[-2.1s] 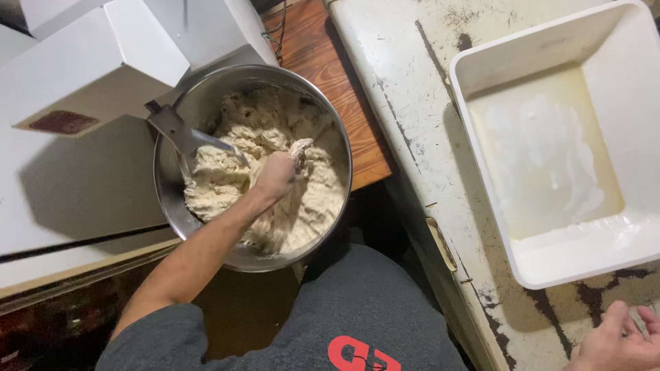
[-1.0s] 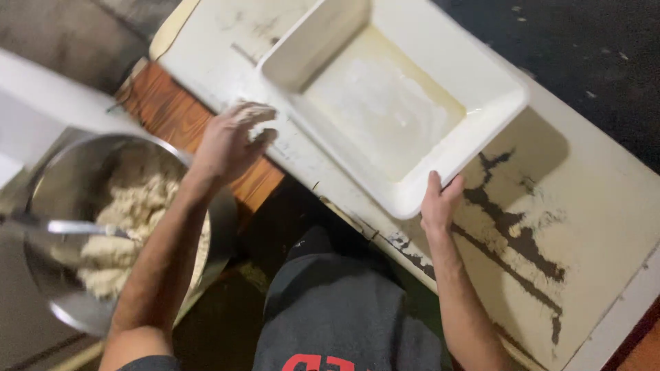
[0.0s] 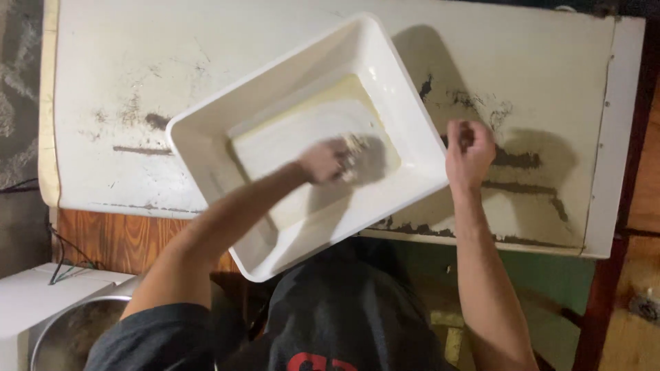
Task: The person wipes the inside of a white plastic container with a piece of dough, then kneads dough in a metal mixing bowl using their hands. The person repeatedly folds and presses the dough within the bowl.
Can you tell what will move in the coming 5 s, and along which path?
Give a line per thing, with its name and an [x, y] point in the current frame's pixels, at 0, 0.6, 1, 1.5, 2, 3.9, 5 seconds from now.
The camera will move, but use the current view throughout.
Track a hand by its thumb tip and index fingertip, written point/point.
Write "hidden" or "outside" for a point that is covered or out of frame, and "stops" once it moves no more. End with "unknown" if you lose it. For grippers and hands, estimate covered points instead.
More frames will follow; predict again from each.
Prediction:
white plastic container: [307, 149] [326, 137] [330, 139] [310, 116] [301, 108] [341, 124] [314, 118]
left hand: [344, 175]/[341, 170] [362, 186]/[360, 175] [348, 164]/[361, 134] [368, 212]/[377, 209] [328, 165]/[337, 133] [299, 123]/[309, 103] [305, 209]/[320, 194]
right hand: [450, 123]/[456, 125] [432, 135]/[436, 135] [387, 193]/[385, 204] [393, 129]/[391, 141] [395, 156]/[398, 175] [424, 186]/[418, 191] [444, 104]/[447, 119]

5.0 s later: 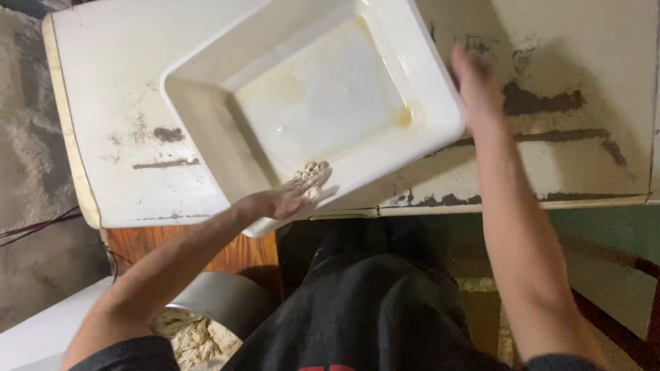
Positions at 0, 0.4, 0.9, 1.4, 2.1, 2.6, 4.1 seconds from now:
white plastic container: [315, 101] [329, 111] [335, 105] [336, 105] [329, 110] [320, 110] [330, 135]
left hand: [319, 197]/[334, 179] [375, 89]/[394, 74] [377, 186]/[386, 172] [316, 217]/[331, 194] [330, 227]/[340, 210] [400, 128]/[409, 122] [389, 221]/[404, 212]
right hand: [453, 56]/[461, 72] [437, 114]/[423, 123] [431, 134]/[417, 144] [433, 147]/[428, 159] [430, 134]/[427, 152] [497, 48]/[493, 41] [461, 147]/[455, 164]

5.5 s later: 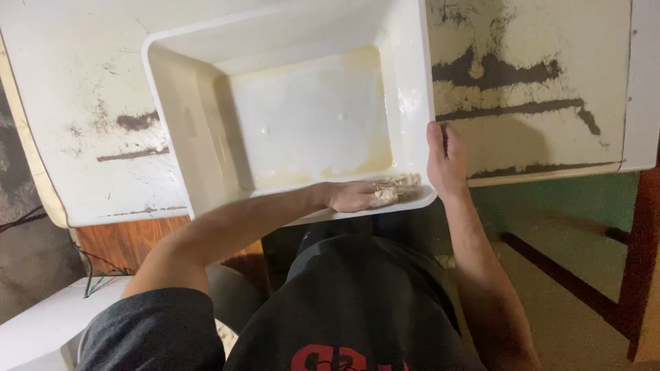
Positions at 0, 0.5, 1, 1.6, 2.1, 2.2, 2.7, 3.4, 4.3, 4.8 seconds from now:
white plastic container: [295, 111] [303, 116] [306, 119] [270, 113] [224, 115] [211, 115] [159, 163] [152, 163] stops
large mass of dough: [226, 338] [226, 338] [226, 338] [226, 338] [226, 338] [226, 338] [226, 338] [252, 302] [221, 333] [226, 326]
metal mixing bowl: [229, 309] [229, 309] [229, 309] [229, 309] [229, 309] [229, 309] [229, 309] outside outside outside
left hand: [385, 201]/[393, 195] [387, 149]/[396, 114] [292, 104]/[264, 79] [238, 105]/[271, 71] [76, 297]/[47, 277] [49, 354]/[19, 336] [157, 308]/[149, 302] [175, 261]/[178, 259] [241, 312]/[234, 309] [167, 265]/[177, 264]
right hand: [432, 125]/[430, 146] [437, 127]/[428, 142] [437, 124]/[425, 135] [385, 123]/[384, 122] [337, 120]/[339, 128] [326, 123]/[330, 130] [254, 195]/[260, 193] [235, 299]/[252, 293] [188, 288]/[209, 276] [180, 296]/[163, 288]

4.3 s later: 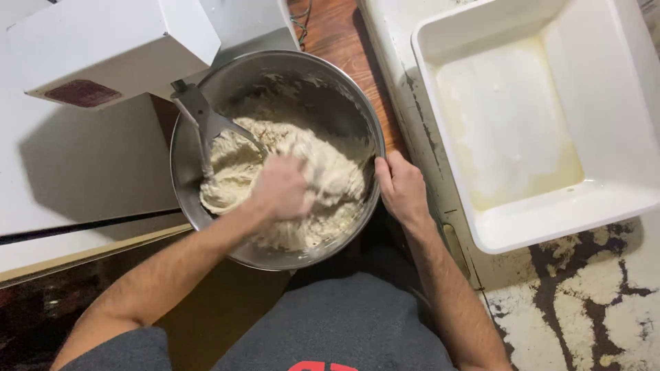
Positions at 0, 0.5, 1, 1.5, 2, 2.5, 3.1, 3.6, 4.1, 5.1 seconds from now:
large mass of dough: [289, 180] [303, 186] [287, 184] [300, 191] [302, 186] [290, 183] [303, 188] [285, 187] [306, 183] [301, 178]
left hand: [313, 194]/[307, 183] [343, 104]/[340, 112] [339, 208]/[334, 193] [294, 93]/[288, 97] [367, 148]/[361, 152] [316, 179]/[305, 170] [357, 121]/[352, 133] [313, 178]/[300, 170] [325, 109]/[318, 109] [307, 91]/[302, 92]
right hand: [378, 159]/[386, 174] [380, 158]/[381, 137] [370, 113]/[366, 95] [376, 137]/[374, 120] [377, 155]/[378, 142] [376, 129]/[378, 124] [376, 149]/[377, 137] [369, 111]/[365, 105] [377, 134]/[375, 122] [374, 154]/[376, 140]

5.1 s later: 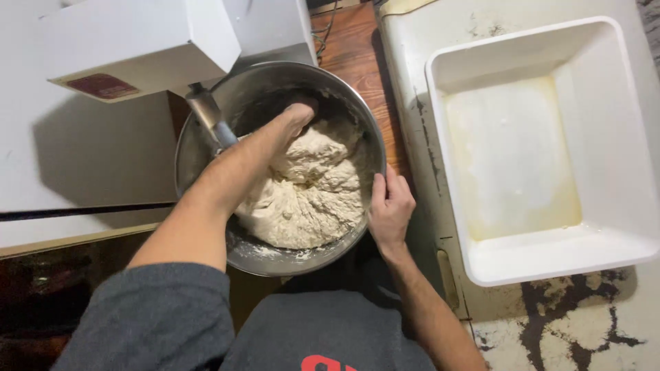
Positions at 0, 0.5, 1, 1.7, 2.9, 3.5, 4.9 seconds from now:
large mass of dough: [304, 188] [289, 189] [303, 190] [300, 189] [299, 187] [299, 188] [288, 192]
left hand: [321, 105]/[315, 105] [355, 217]/[348, 205] [285, 106]/[275, 94] [361, 169]/[344, 170] [360, 162]/[347, 158] [323, 106]/[323, 108] [339, 223]/[331, 208]
right hand: [379, 175]/[383, 162] [378, 142]/[377, 149] [382, 160]/[388, 139] [376, 148]/[378, 119] [368, 119]/[359, 90] [380, 154]/[383, 129] [375, 157]/[381, 132]

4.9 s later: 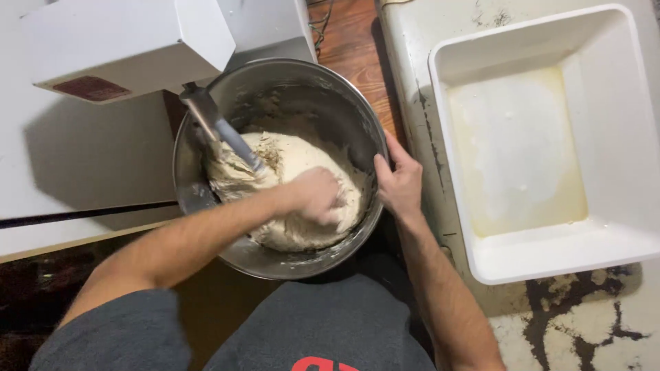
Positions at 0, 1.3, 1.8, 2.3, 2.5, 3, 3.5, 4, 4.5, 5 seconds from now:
left hand: [341, 221]/[332, 206] [333, 235]/[325, 215] [312, 180]/[297, 153] [314, 127]/[309, 129] [369, 185]/[361, 187] [313, 201]/[314, 169] [352, 121]/[346, 127] [315, 234]/[317, 216] [308, 113]/[305, 98] [354, 165]/[348, 162]
right hand: [377, 155]/[383, 129] [379, 159]/[383, 132] [379, 175]/[391, 157] [371, 166]/[377, 143] [370, 146]/[374, 121] [373, 142]/[377, 124] [368, 186]/[376, 167] [374, 147]/[376, 130] [372, 172]/[379, 155] [372, 167]/[378, 141]

